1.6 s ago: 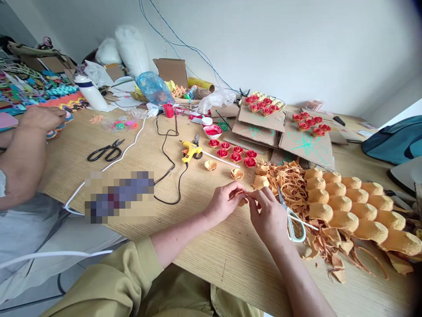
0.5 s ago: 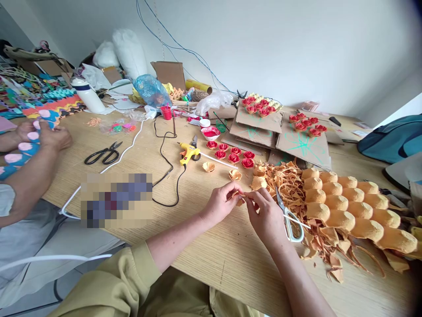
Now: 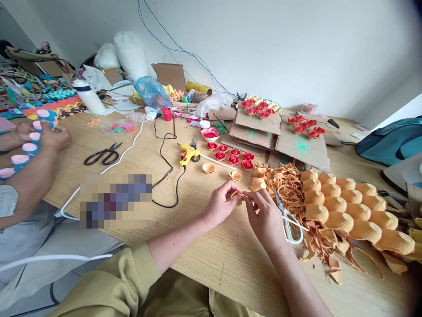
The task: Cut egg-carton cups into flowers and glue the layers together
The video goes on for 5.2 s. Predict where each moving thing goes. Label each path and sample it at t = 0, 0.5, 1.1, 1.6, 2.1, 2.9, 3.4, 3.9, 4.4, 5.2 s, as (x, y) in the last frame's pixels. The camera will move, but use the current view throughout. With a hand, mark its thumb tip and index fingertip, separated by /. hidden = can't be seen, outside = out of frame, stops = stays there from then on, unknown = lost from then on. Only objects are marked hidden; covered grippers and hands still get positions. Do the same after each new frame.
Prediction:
orange egg-carton flower cup: (239, 199) (239, 201) (237, 201) (239, 193) (242, 196) (236, 198) (233, 198) (225, 180) (219, 182) (229, 206)
long pale stick: (274, 211) (275, 211) (274, 210) (274, 214) (281, 217) (280, 216) (280, 214) (290, 199) (281, 193) (270, 201)
left hand: (242, 195)/(240, 195) (241, 198)/(238, 195) (243, 198)/(239, 195) (242, 189)/(241, 186) (244, 194)/(247, 188) (236, 192)/(239, 190) (230, 194)/(234, 191) (227, 187)/(228, 172) (221, 188)/(223, 173) (231, 217)/(234, 198)
right hand: (247, 198)/(242, 196) (247, 199)/(242, 199) (247, 199)/(243, 199) (250, 198)/(247, 194) (252, 198)/(248, 197) (252, 197)/(249, 200) (252, 197)/(249, 199) (274, 192)/(270, 189) (265, 193)/(261, 188) (250, 201)/(245, 194)

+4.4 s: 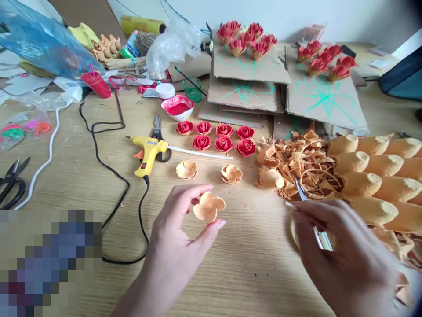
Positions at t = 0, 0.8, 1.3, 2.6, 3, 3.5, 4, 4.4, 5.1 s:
orange egg-carton flower cup: (208, 208) (235, 248) (233, 238) (257, 208) (241, 224) (237, 224) (236, 224) (238, 225) (235, 221)
long pale stick: (343, 225) (306, 219) outside (406, 286) (417, 280) (382, 285) stops
white-handled scissors: (313, 220) (313, 220) (313, 220) (313, 220) (313, 220) (307, 215) (324, 217) (369, 206) (335, 193)
left hand: (214, 217)/(211, 191) (242, 265)/(243, 236) (238, 251)/(240, 230) (260, 220)/(268, 204) (249, 240)/(249, 219) (249, 247)/(242, 217) (250, 248)/(244, 214) (250, 250)/(247, 215) (247, 241)/(239, 212)
right hand: (299, 218)/(291, 210) (264, 216)/(255, 209) (398, 252)/(402, 238) (358, 282)/(341, 267) (365, 277)/(356, 260) (308, 221)/(316, 220) (327, 225)/(331, 222) (395, 229)/(354, 207) (329, 229)/(310, 202)

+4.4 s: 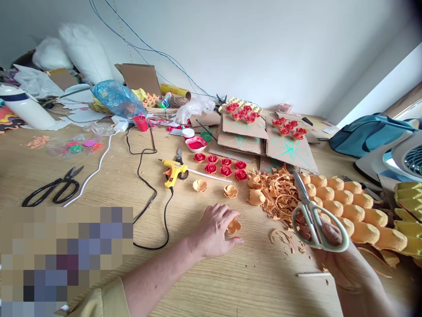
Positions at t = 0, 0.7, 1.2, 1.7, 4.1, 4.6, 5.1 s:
white-handled scissors: (313, 214) (287, 199) (271, 206) (279, 204) (283, 220) stops
left hand: (243, 245)/(241, 220) (241, 240)/(235, 218) (239, 237)/(232, 217) (195, 180)/(194, 187) (374, 172)/(360, 138) unknown
right hand: (318, 221)/(303, 213) (280, 213)/(275, 204) (270, 215)/(270, 209) (277, 209)/(283, 210) (353, 316)/(369, 249) unknown

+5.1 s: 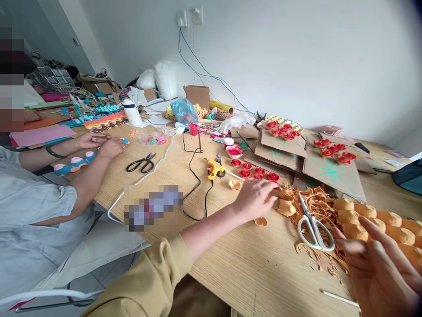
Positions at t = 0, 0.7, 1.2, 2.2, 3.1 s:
yellow hot glue gun: (215, 168) (215, 167) (215, 166) (225, 159) (325, 202)
left hand: (277, 195)/(279, 186) (215, 175)/(209, 177) (215, 170)/(210, 173) (222, 168)/(219, 176) (263, 203)/(264, 208)
right hand: (373, 246)/(369, 226) (313, 221)/(306, 220) (313, 222)/(305, 221) (316, 225)/(304, 224) (319, 204)/(302, 200)

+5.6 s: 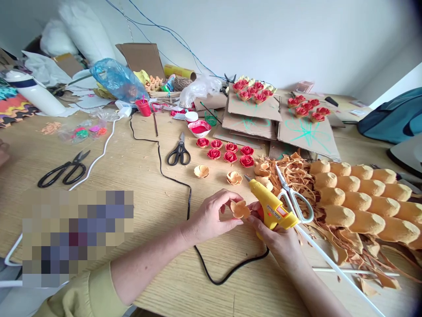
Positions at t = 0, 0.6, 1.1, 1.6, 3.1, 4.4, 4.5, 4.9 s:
orange egg-carton flower cup: (239, 210) (242, 211) (243, 209) (243, 209) (246, 222) (240, 214) (240, 215) (240, 218)
yellow hot glue gun: (272, 206) (274, 207) (278, 207) (274, 207) (270, 207) (260, 215) (260, 215) (254, 215)
left hand: (243, 222)/(242, 204) (237, 208)/(244, 203) (237, 208)/(237, 199) (238, 206)/(240, 203) (245, 223)/(241, 214) (232, 214)/(232, 212) (232, 215)/(232, 213) (233, 218)/(233, 214)
right hand: (249, 216)/(252, 210) (252, 213)/(253, 211) (254, 214)/(255, 210) (251, 214)/(252, 210) (250, 212)/(252, 214) (250, 222)/(247, 216) (250, 223)/(246, 217) (247, 219)/(245, 221)

